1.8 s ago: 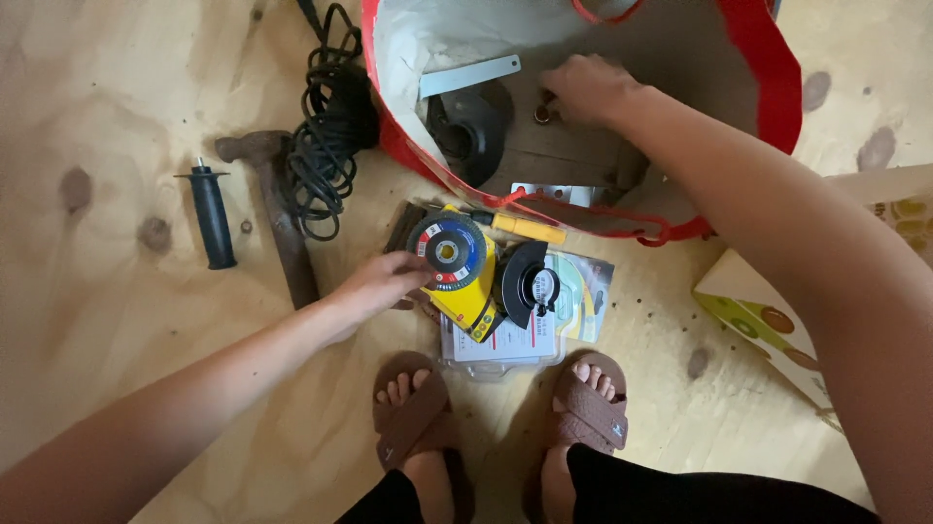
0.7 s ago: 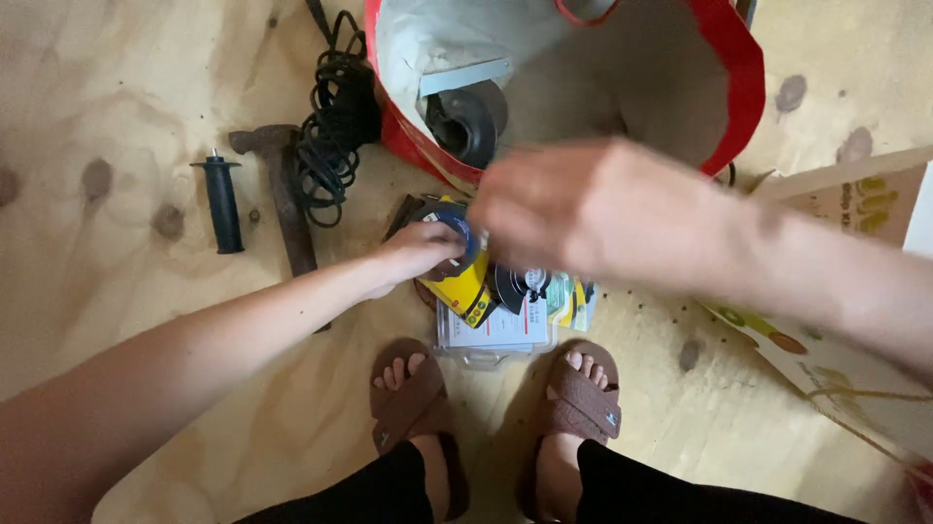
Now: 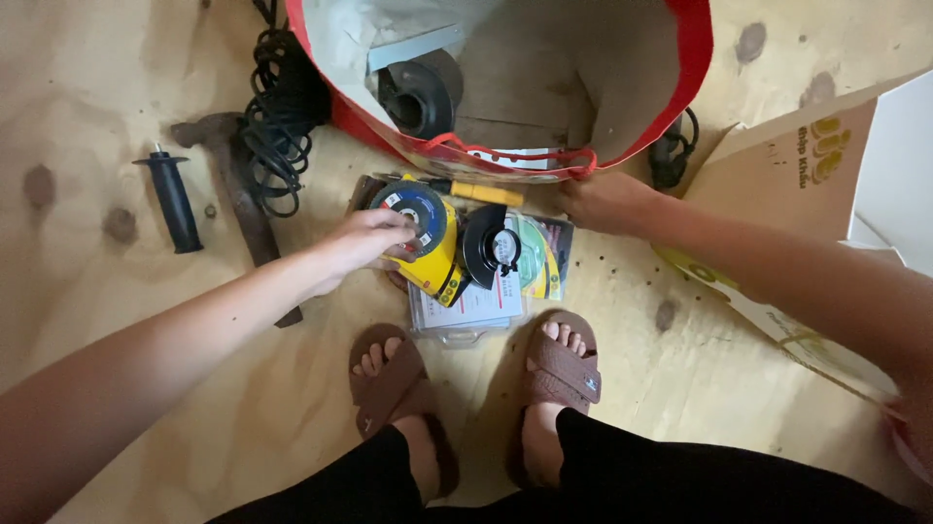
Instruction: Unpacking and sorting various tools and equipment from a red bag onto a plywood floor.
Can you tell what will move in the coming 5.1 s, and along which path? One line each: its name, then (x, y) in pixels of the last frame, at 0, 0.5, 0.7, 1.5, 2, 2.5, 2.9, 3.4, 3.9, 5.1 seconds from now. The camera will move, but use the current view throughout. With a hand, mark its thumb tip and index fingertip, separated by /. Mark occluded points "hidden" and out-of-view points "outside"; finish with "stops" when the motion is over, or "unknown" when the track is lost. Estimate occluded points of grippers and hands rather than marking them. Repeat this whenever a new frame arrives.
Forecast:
worn black grinder guard: (420, 96) (420, 96) (420, 96) (420, 96) (418, 91) (438, 16) (376, 192) (439, 290) (429, 306) (352, 293)
left hand: (414, 234)/(415, 227) (413, 229)/(416, 227) (416, 230)/(420, 227) (380, 215)/(387, 213) (392, 208)/(397, 210) (394, 207)/(401, 207) (378, 184)/(387, 200) (431, 234)/(424, 225) (416, 273)/(429, 257) (345, 268)/(368, 260)
right hand: (576, 207)/(573, 204) (539, 230)/(551, 228) (471, 280)/(493, 283) (444, 73)/(467, 80) (427, 92)/(451, 78) (480, 16)/(484, 24) (433, 172)/(426, 164) (459, 276)/(465, 262) (442, 283)/(445, 276) (461, 54)/(479, 63)

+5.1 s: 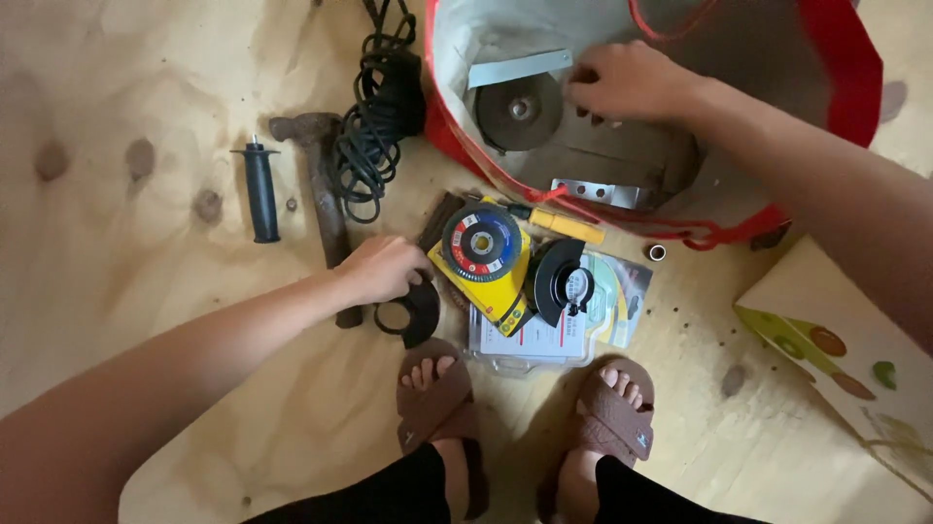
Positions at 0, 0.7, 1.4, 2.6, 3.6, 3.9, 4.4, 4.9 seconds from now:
flat silver grinder spanner: (518, 68) (511, 70) (525, 92) (563, 108) (486, 299) (498, 279) (436, 278) (440, 284)
left hand: (409, 282)/(432, 276) (411, 276)/(424, 271) (408, 290)/(423, 271) (425, 208)/(433, 203) (472, 175)/(482, 241) (468, 248)/(465, 232) (421, 252)/(428, 236) (420, 257)/(422, 245)
right hand: (568, 87)/(582, 96) (566, 77)/(552, 63) (562, 106)/(577, 88) (591, 101)/(588, 92) (580, 287)/(571, 320) (551, 327)/(536, 322) (538, 350)/(513, 348) (601, 104)/(586, 131)

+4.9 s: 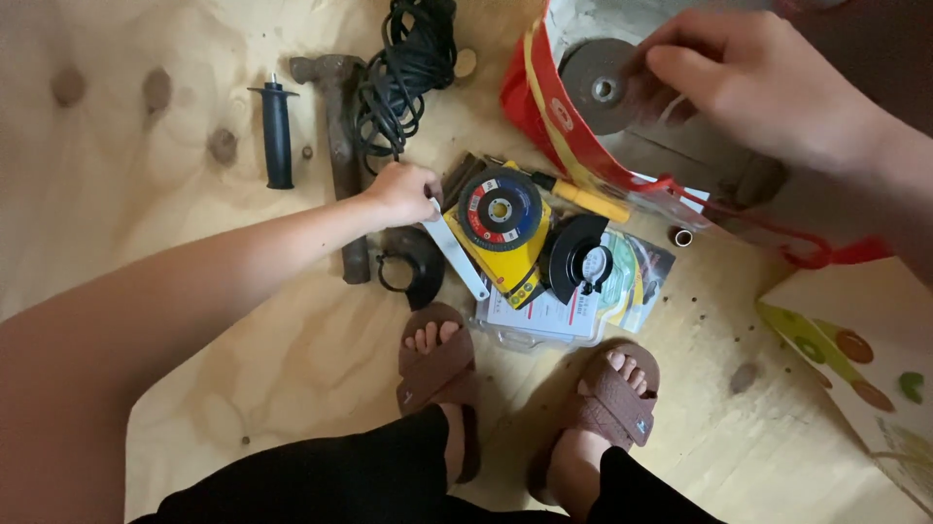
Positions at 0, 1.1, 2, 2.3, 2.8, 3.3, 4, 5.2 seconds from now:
brown grinding disc: (604, 89) (603, 90) (774, 52) (654, 424) (689, 306) (675, 286) (708, 303) (708, 303)
left hand: (436, 219)/(438, 207) (431, 190)/(428, 190) (468, 193)/(468, 193) (470, 199)/(460, 201) (460, 211)/(447, 216) (459, 216)/(445, 217) (454, 214)/(452, 214) (446, 210)/(443, 212)
right hand: (655, 56)/(634, 87) (616, 81)/(629, 34) (727, 91)/(700, 84) (687, 417)/(646, 364) (692, 302)/(690, 288) (682, 283)/(682, 249) (623, 62)/(626, 59) (635, 75)/(635, 57)

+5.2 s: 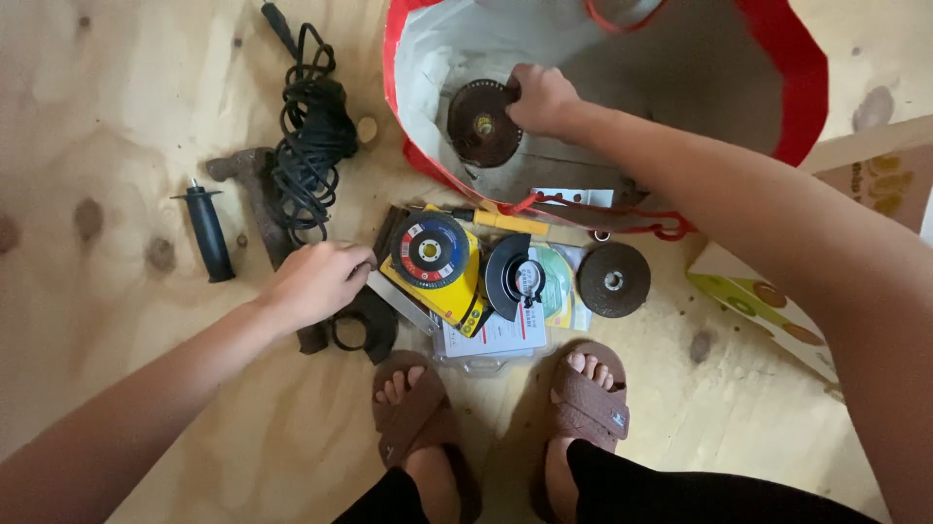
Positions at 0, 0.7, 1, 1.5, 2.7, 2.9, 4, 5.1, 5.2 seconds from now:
red bag with grey lining: (601, 99) (601, 99) (601, 99) (601, 99) (601, 99) (601, 99) (602, 141) (589, 140) (594, 144)
toothed metal saw blade: (484, 124) (449, 153) (397, 201) (457, 381) (596, 295) (597, 295) hidden (591, 299) (591, 299)
small yellow-labelled cutting disc: hidden (440, 230) (408, 267) (379, 277) (442, 306) stops
left hand: (368, 267)/(368, 269) (369, 164)/(424, 174) (367, 203)/(413, 210) (385, 258)/(383, 246) (433, 289)/(441, 278) (428, 279)/(438, 271) (419, 226)/(415, 233) (404, 232)/(375, 255) (405, 231)/(375, 253)
right hand: (513, 107)/(511, 91) (531, 139)/(520, 111) (468, 183)/(462, 159) (497, 334)/(468, 334) (605, 262)/(610, 247) (593, 277)/(611, 252) (495, 264)/(495, 290) (468, 185)/(488, 162) (473, 172)/(489, 153)

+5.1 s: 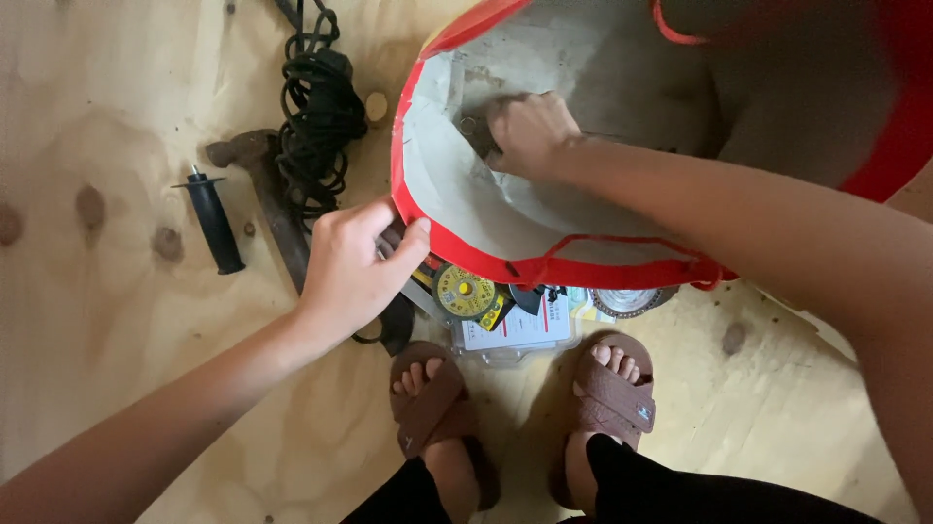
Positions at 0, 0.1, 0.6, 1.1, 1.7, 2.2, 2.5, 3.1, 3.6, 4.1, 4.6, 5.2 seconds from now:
red bag with grey lining: (656, 124) (661, 128) (661, 128) (642, 117) (666, 128) (654, 133) (651, 133) (644, 136) (636, 131) (630, 121) (636, 115) (643, 112)
metal bracket with holes: (602, 177) (602, 177) (602, 177) (602, 177) (602, 177) (602, 177) (598, 174) hidden hidden (598, 484) (604, 301) (603, 291)
left hand: (421, 223)/(390, 248) (423, 221)/(390, 246) (419, 229)/(386, 254) (417, 231)/(373, 257) (418, 207)/(376, 243) (420, 204)/(401, 234) (421, 207)/(395, 239) (408, 210)/(393, 236) (412, 196)/(398, 232) (414, 179)/(416, 204) (414, 182)/(412, 213) (407, 194)/(406, 219)
right hand: (489, 159)/(510, 134) (494, 146)/(512, 123) (491, 128)/(480, 122) (483, 132)/(488, 124) (525, 84)/(524, 103) (596, 154)/(595, 162) (599, 160)/(592, 153) (593, 172)/(605, 173) (622, 127)/(634, 131) (564, 462)/(583, 454) (593, 273)/(594, 273) (662, 268)/(634, 273)

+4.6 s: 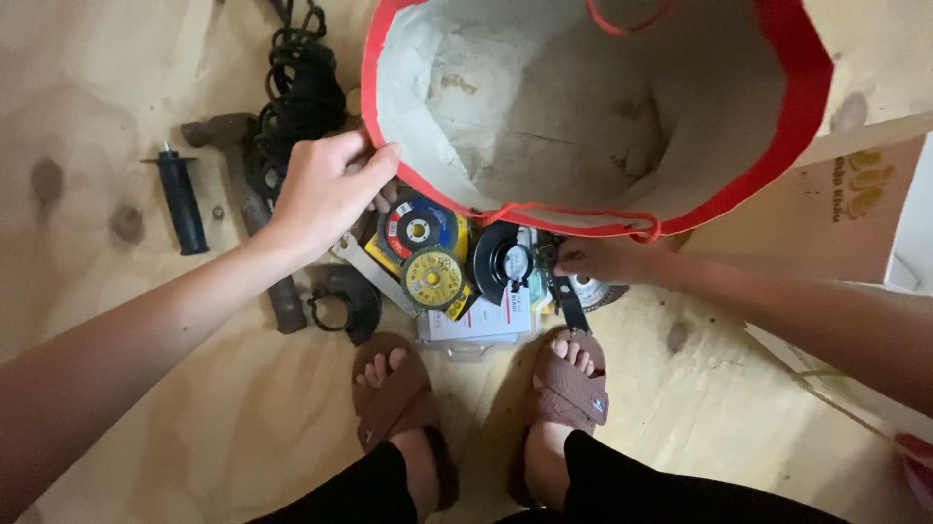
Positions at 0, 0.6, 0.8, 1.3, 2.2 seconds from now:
red bag with grey lining: (595, 96) (597, 94) (589, 110) (584, 117) (588, 123)
metal bracket with holes: (566, 295) (566, 284) (567, 284) (574, 278) (574, 278)
left hand: (399, 149)/(394, 181) (391, 161)/(388, 186) (389, 152)/(387, 179) (386, 162)/(391, 178) (399, 189)/(381, 217)
right hand: (556, 268)/(557, 270) (618, 261)/(593, 265) (623, 260)/(604, 265) (580, 208)/(578, 219) (613, 154)/(618, 155)

